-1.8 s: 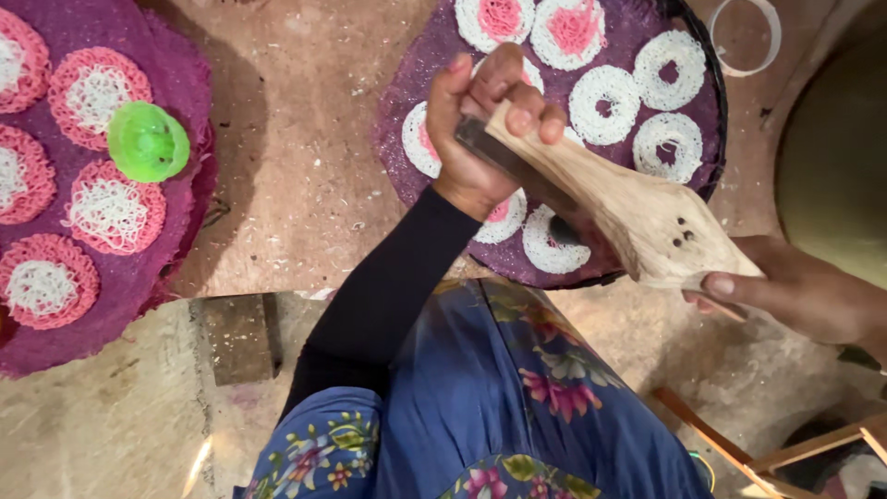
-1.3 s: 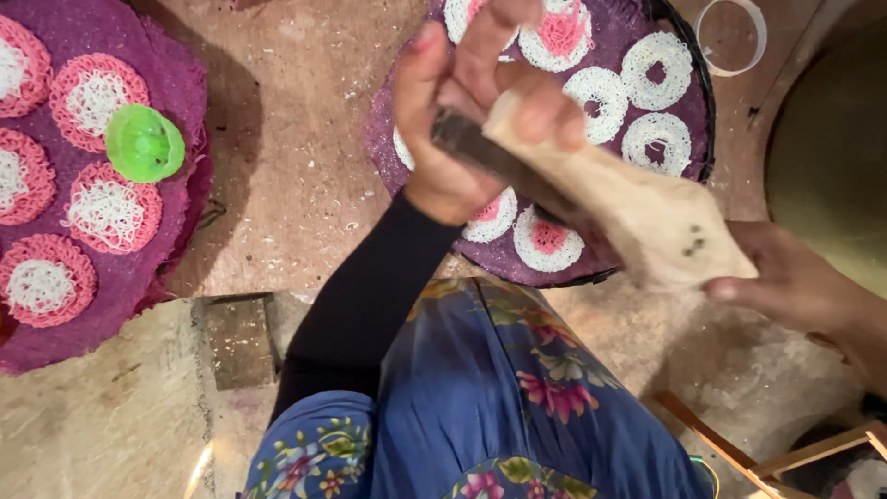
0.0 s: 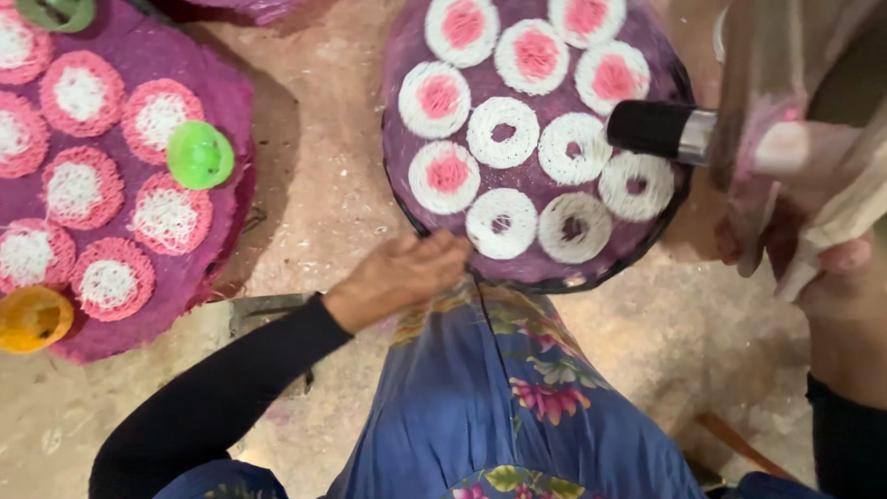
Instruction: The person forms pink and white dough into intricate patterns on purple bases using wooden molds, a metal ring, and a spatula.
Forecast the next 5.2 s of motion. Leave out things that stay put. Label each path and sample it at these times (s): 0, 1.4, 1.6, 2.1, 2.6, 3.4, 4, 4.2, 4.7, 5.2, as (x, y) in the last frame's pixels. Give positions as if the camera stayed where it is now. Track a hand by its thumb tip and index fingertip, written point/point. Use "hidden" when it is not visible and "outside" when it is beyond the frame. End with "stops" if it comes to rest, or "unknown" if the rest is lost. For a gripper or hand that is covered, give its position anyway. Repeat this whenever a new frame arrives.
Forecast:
light wooden press handle with plunger: (848, 194) (531, 99) (526, 89) (498, 182) (494, 186) (561, 196) (671, 132) (804, 107) (818, 112) (637, 92)
dark wooden press handle with black barrel: (741, 139) (484, 129) (462, 107) (457, 212) (458, 211) (523, 216) (613, 170) (689, 139) (711, 141) (585, 143)
lined tray of white dough rounds with pink centers: (535, 128) (480, 138) (480, 138) (480, 138) (480, 138) (480, 138) (480, 138) (505, 114) (522, 120) (508, 128)
left hand: (433, 270)/(465, 257) (282, 13)/(337, 49) outside/(323, 42) (268, 105)/(319, 138) (280, 120)/(317, 150) (402, 99)/(433, 136) (464, 128)/(470, 140) (581, 287)/(586, 248) (496, 305)/(523, 290) (427, 184)/(387, 107)
right hand: (840, 255)/(751, 184) (630, 136)/(632, 153) (629, 133)/(649, 130) (602, 216)/(611, 230) (580, 222)/(620, 231) (627, 226)/(668, 271) (736, 230)/(699, 247) (828, 217)/(722, 195) (820, 213)/(724, 193) (695, 185)/(635, 195)

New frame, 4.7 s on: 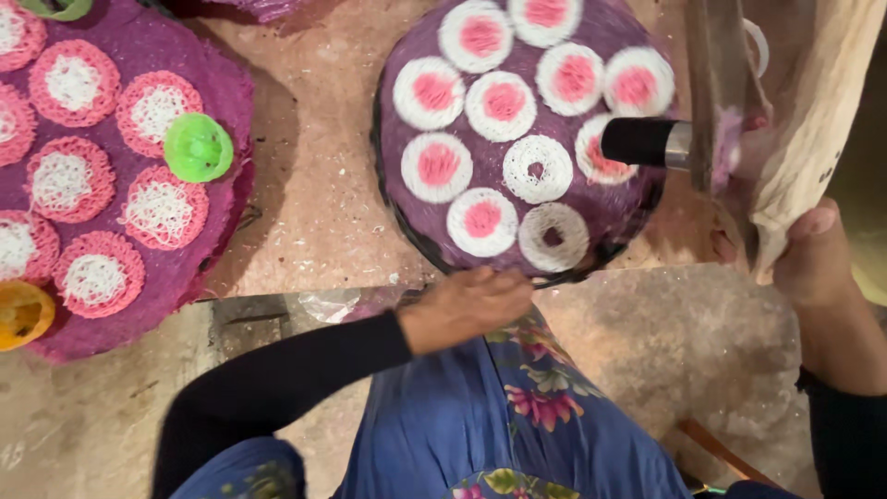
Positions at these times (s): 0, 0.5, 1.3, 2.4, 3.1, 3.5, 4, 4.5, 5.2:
light wooden press handle with plunger: (820, 118) (629, 99) (429, 167) (486, 127) outside outside outside stops
dark wooden press handle with black barrel: (714, 146) (589, 148) (434, 192) (482, 156) outside outside outside stops
lined tray of white dough rounds with pink centers: (527, 125) (513, 133) (513, 133) (513, 133) (513, 133) (513, 133) (522, 152) (519, 170) (174, 93)
left hand: (500, 308)/(527, 293) (433, 187)/(394, 111) (243, 121)/(289, 148) (299, 65)/(335, 94) (348, 175)/(309, 141) (396, 232)/(351, 194) (370, 208)/(335, 179) (360, 202)/(338, 195) outside
right hand: (824, 217)/(727, 198) (699, 190)/(639, 199) (530, 172)/(586, 210) (583, 135)/(640, 175) (740, 64)/(771, 48) (731, 21)/outside (683, 139)/(680, 153) (665, 160)/(660, 172) outside/(350, 2)

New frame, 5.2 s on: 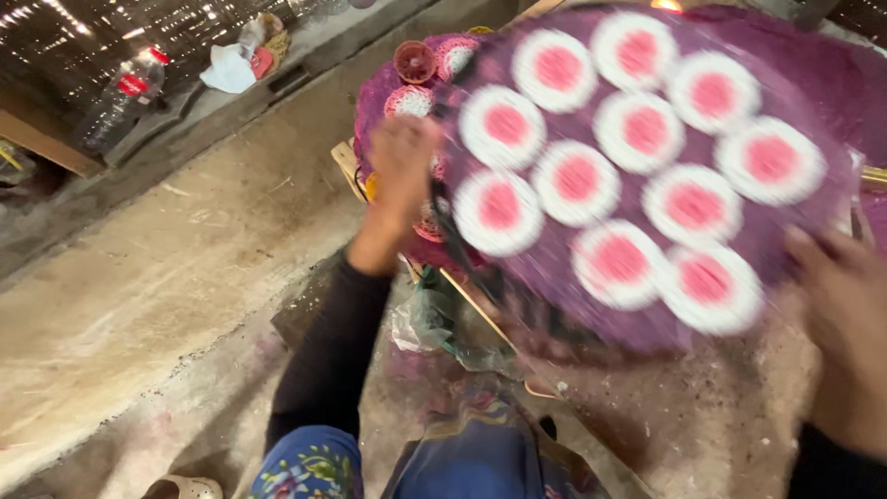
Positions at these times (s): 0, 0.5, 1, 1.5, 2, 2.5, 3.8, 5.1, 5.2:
lined tray of white dough rounds with pink centers: (638, 173) (469, 134) (442, 93) stops
stack of red and purple mesh sheets: (726, 76) (726, 76) (726, 76) (726, 76) (726, 76) outside outside outside outside
left hand: (437, 137)/(426, 127) (318, 82)/(325, 111) (608, 378)/(598, 369) (655, 414)/(684, 359) (752, 218)/(765, 140) (752, 22)/(745, 21) (738, 3)/outside outside outside
right hand: (793, 232)/(779, 232) (594, 146)/(595, 152) (658, 327)/(663, 319) outside (739, 418)/(741, 406) (763, 399)/(761, 384) (665, 58)/(687, 23) (625, 105)/(638, 77) (619, 81)/(634, 55)

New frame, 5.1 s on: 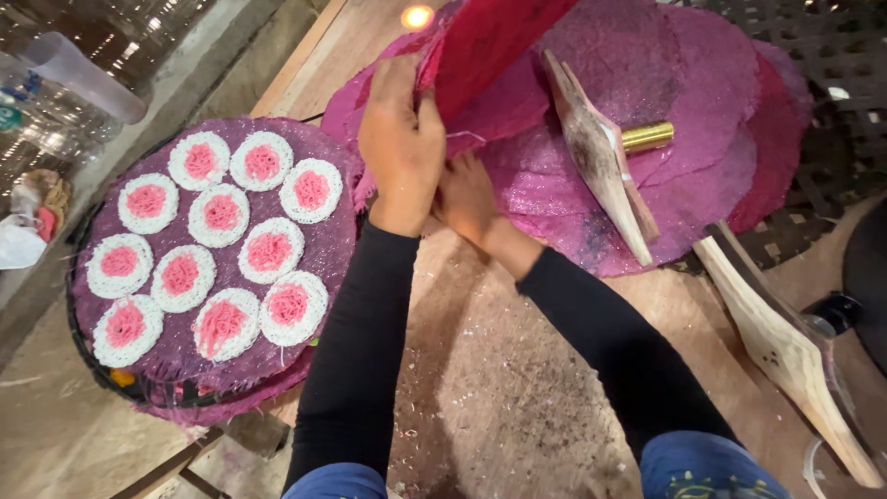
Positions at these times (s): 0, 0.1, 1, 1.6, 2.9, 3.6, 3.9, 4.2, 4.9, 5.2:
stack of red and purple mesh sheets: (485, 49) (490, 44) (517, 183) stops
blue plastic cup mold: hidden hidden (545, 343) outside outside outside outside outside (352, 306) (352, 306)
brown plastic cup mold: hidden hidden (582, 315) outside (166, 484) stops
bright pink plastic cup mold: hidden hidden (569, 322) outside (127, 297) (94, 276) stops
salmon red plastic cup mold: hidden hidden (557, 333) outside (115, 318) (259, 179) (254, 149) stops
left hand: (422, 93)/(418, 59) (420, 92)/(416, 58) (513, 310)/(532, 291) outside/(414, 471) outside outside outside outside outside outside
right hand: (425, 191)/(423, 161) (407, 171)/(410, 141) (562, 376)/(582, 281) (417, 498)/(403, 479) (90, 309)/(84, 295) (256, 165)/(252, 159) (216, 183)/(196, 150) outside (466, 260)/(474, 242) (527, 288)/(534, 274)

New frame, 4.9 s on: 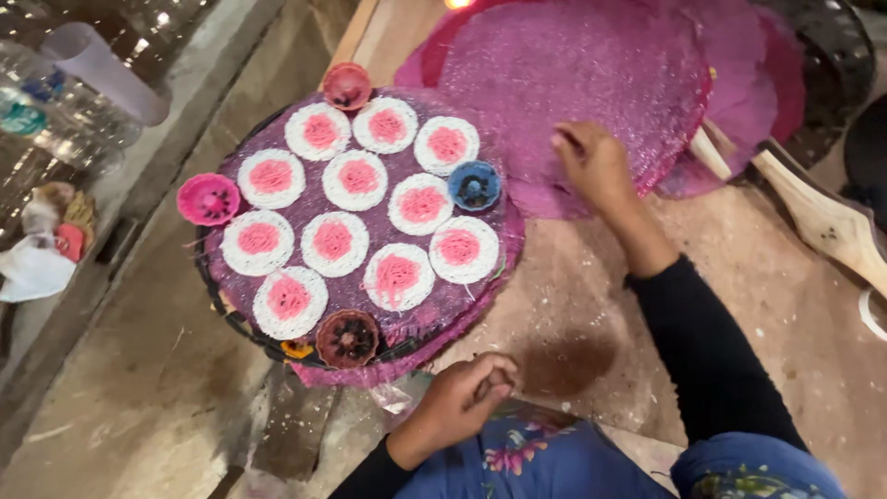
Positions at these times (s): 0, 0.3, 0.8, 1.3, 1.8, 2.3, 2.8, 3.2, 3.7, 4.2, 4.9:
round purple mesh sheet: (571, 97) (571, 97) (571, 97) (571, 97) (571, 97) (571, 97) (598, 107) (775, 277) (754, 339) (734, 349) (743, 354)
dark woven bamboo tray: (829, 76) (829, 76) (829, 76) outside outside outside (753, 398) (740, 394) (734, 360) (747, 353) (743, 354)
white ring: (876, 312) (876, 312) (876, 312) (876, 312) (876, 312) (876, 312) (876, 312) (876, 312) (876, 312) (876, 312) outside
left hand: (506, 391)/(510, 372) (536, 402)/(543, 373) (629, 377)/(632, 358) (709, 389)/(704, 374) (663, 292)/(657, 275) (617, 200)/(608, 166) (624, 159)/(616, 156) (761, 389)/(758, 381) (771, 448)/(765, 437) (636, 303)/(618, 270) (607, 307)/(573, 273)
right hand: (554, 146)/(557, 133) (594, 181)/(597, 170) (849, 125)/(869, 112) outside outside outside outside/(858, 463) (847, 429)/(826, 402) (874, 420)/(841, 390) (820, 409)/(821, 387) outside

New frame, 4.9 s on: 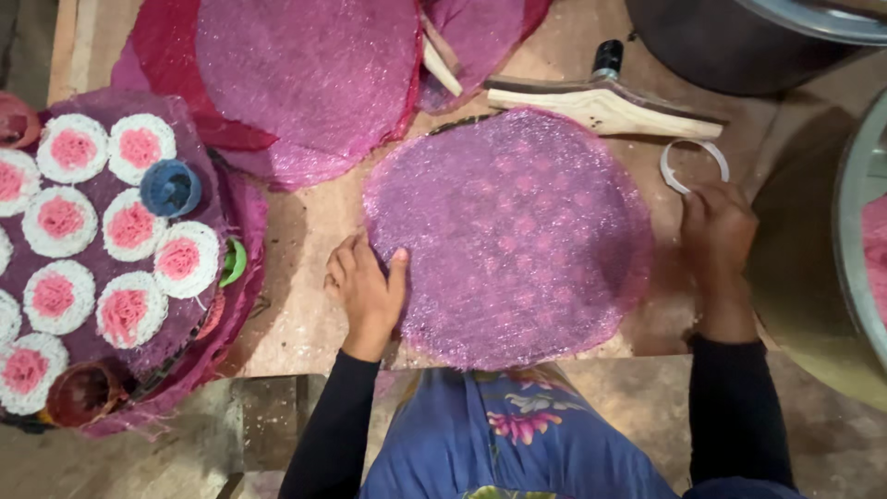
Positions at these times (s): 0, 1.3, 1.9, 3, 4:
light wooden press handle with plunger: (604, 112) (673, 67) (638, 343) outside (544, 178)
dark wooden press handle with black barrel: (606, 82) (620, 56) (581, 337) (559, 409) (579, 391)
white ring: (694, 166) (462, 302) stops
left hand: (403, 255)/(364, 235) (408, 244)/(373, 221) (605, 350)/(628, 299) (568, 426)/(571, 392) (535, 329)/(534, 326)
right hand: (688, 194)/(691, 187) (680, 153)/(688, 133) (877, 132)/(775, 92) outside outside

